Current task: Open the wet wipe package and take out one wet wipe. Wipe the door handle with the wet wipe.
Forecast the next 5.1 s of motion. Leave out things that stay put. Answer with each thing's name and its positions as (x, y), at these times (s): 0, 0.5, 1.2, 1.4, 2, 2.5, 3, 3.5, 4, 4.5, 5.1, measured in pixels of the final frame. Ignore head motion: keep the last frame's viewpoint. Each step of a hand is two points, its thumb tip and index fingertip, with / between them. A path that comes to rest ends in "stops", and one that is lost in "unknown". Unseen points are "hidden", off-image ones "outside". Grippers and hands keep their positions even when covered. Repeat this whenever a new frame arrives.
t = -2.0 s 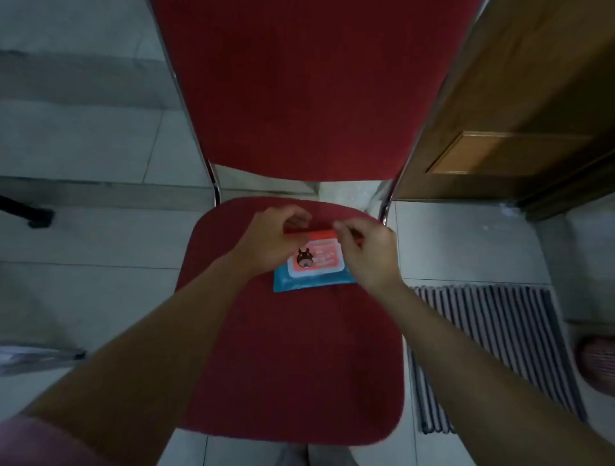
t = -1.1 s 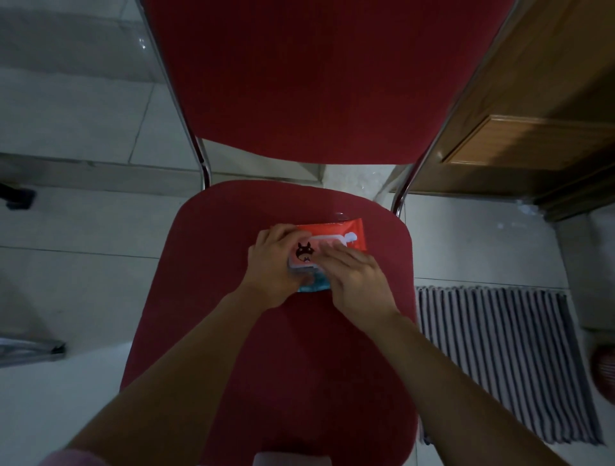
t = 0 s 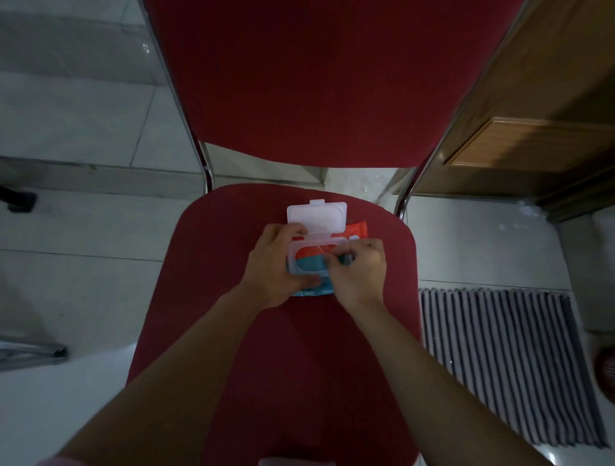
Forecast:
white wet wipe: hidden hidden hidden hidden (313, 256) (317, 247) (312, 250) (310, 250) (364, 248) (371, 272) (350, 314)
left hand: (322, 283)/(305, 232) (308, 250)/(303, 251) (289, 256)/(286, 259) (289, 256)/(288, 259) (287, 256)/(286, 260) (287, 255)/(286, 259) (290, 257)/(289, 258) (293, 256)/(291, 258) (341, 286)/(328, 256) (334, 283)/(300, 210) (336, 334)/(335, 267)
right hand: (329, 256)/(330, 251) (322, 245)/(316, 247) (317, 258)/(319, 255) (325, 275)/(324, 263) (315, 251)/(317, 252) (330, 236)/(324, 234) (308, 238)/(306, 237) (305, 243)/(309, 237) (367, 237)/(362, 235) (373, 258)/(361, 249) (342, 317)/(345, 325)

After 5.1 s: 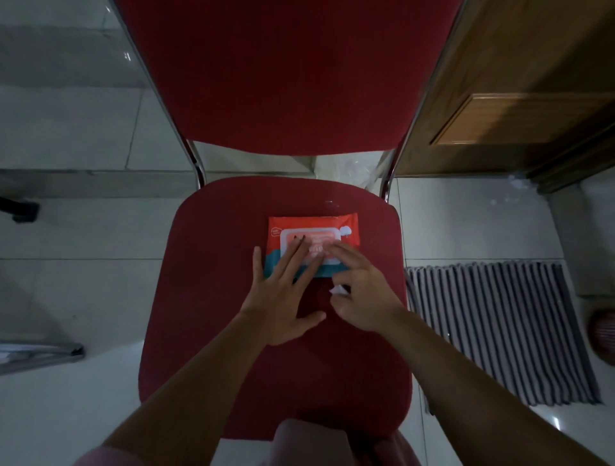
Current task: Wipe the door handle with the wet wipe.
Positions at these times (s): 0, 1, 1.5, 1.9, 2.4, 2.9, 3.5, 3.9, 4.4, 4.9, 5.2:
white wet wipe: (339, 290) outside hidden hidden hidden hidden hidden hidden hidden hidden hidden
left hand: (326, 309)/(322, 248) outside unknown
right hand: (332, 294)/(335, 300) outside unknown

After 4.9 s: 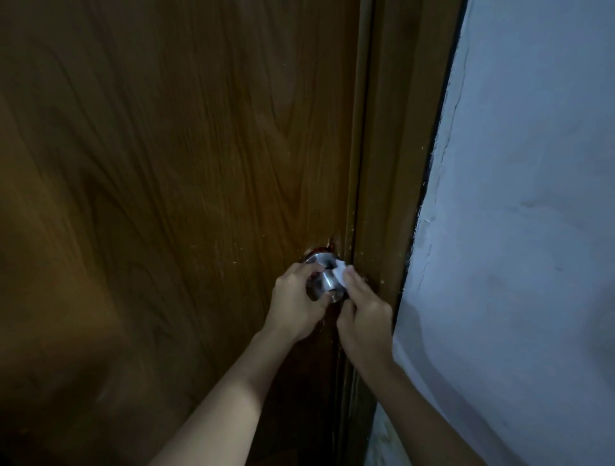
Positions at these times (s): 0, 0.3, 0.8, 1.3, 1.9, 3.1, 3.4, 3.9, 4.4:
white wet wipe: (340, 273) (354, 287) (328, 277) (338, 298) (329, 315) (357, 289) (333, 295) (337, 287) (331, 291)
left hand: (330, 288)/(324, 258) (330, 290)/(324, 260) (329, 287)/(325, 261) (329, 290)/(323, 258) (330, 291)/(323, 259) (323, 290)/(315, 260) (333, 298)/(330, 273) (325, 279)/(330, 260) (325, 296)/(326, 280)
right hand: (344, 295)/(344, 267) (353, 301)/(351, 272) (330, 302)/(336, 273) (336, 297)/(332, 289) (325, 311)/(318, 296) (365, 288)/(357, 274) (338, 294)/(336, 283) (343, 289)/(339, 267) (348, 294)/(341, 272)

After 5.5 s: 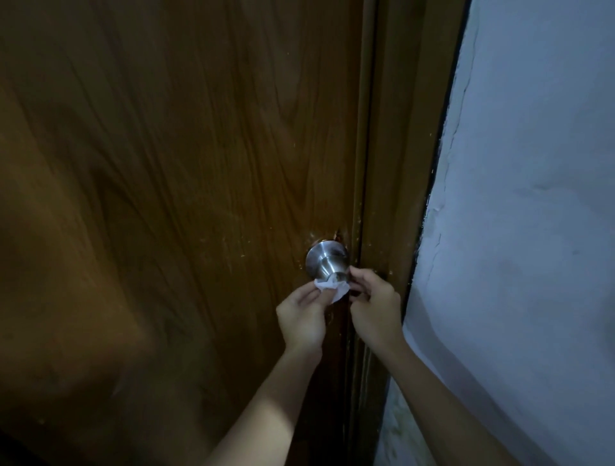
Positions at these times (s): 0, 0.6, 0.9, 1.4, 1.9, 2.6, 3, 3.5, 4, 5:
white wet wipe: (333, 287) (331, 277) (353, 279) (317, 307) (339, 294) (325, 294) (334, 256) (323, 256) (328, 254) hidden
left hand: (334, 291)/(328, 281) (321, 279)/(317, 261) (346, 279)/(357, 274) (298, 316)/(312, 308) (333, 311)/(339, 277) (296, 289)/(302, 265) (339, 274)/(317, 237) (340, 279)/(317, 232) (339, 278)/(317, 232) (337, 283)/(314, 231)
right hand: (349, 292)/(346, 264) (359, 305)/(350, 268) (362, 303)/(361, 266) (363, 321)/(363, 283) (339, 302)/(337, 282) (330, 315)/(318, 304) (338, 260)/(345, 236) (330, 248)/(330, 241) (323, 269)/(334, 240) (314, 272)/(327, 262)

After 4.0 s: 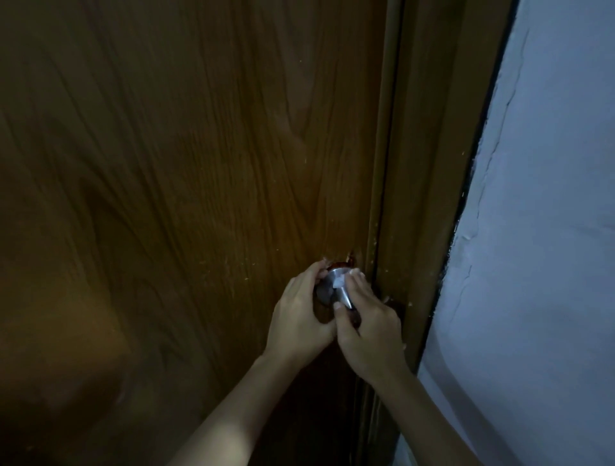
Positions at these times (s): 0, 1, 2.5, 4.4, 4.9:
white wet wipe: (340, 281) hidden (357, 282) hidden hidden
left hand: (352, 308)/(328, 255) (349, 313)/(325, 253) (343, 322)/(315, 258) unknown
right hand: (334, 298)/(347, 264) (324, 299)/(338, 287) (324, 298)/(355, 275) (326, 306)/(356, 270) (325, 309)/(350, 275)

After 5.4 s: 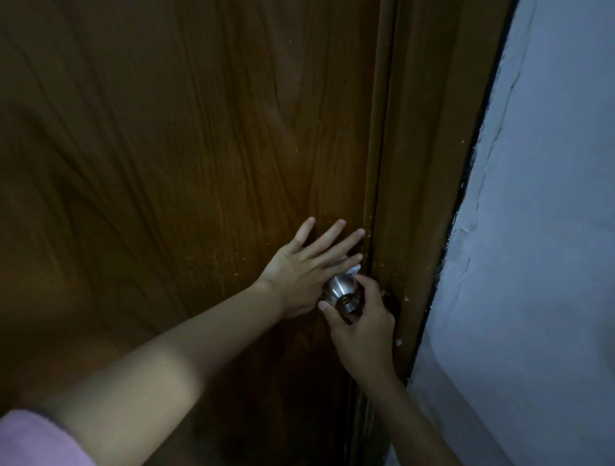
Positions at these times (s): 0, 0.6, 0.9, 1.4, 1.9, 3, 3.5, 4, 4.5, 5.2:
white wet wipe: (354, 270) (346, 266) (330, 264) (318, 285) (317, 293) (364, 296) (360, 312) (361, 288) (332, 316) (346, 305)
left hand: (330, 290)/(368, 253) (312, 283)/(341, 249) (315, 270)/(316, 256) (310, 292)/(313, 291) (311, 315)/(312, 314) (339, 295)/(331, 264) (340, 306)/(334, 272) (328, 325)/(330, 269) (305, 322)/(309, 272) (316, 327)/(323, 282)
right hand: (318, 305)/(344, 269) (318, 305)/(346, 271) (318, 307)/(346, 271) (318, 314)/(345, 277) (316, 312)/(345, 278) (365, 303)/(366, 289) (361, 318)/(361, 300) (367, 298)/(365, 278) (344, 330)/(336, 315) (345, 315)/(340, 306)

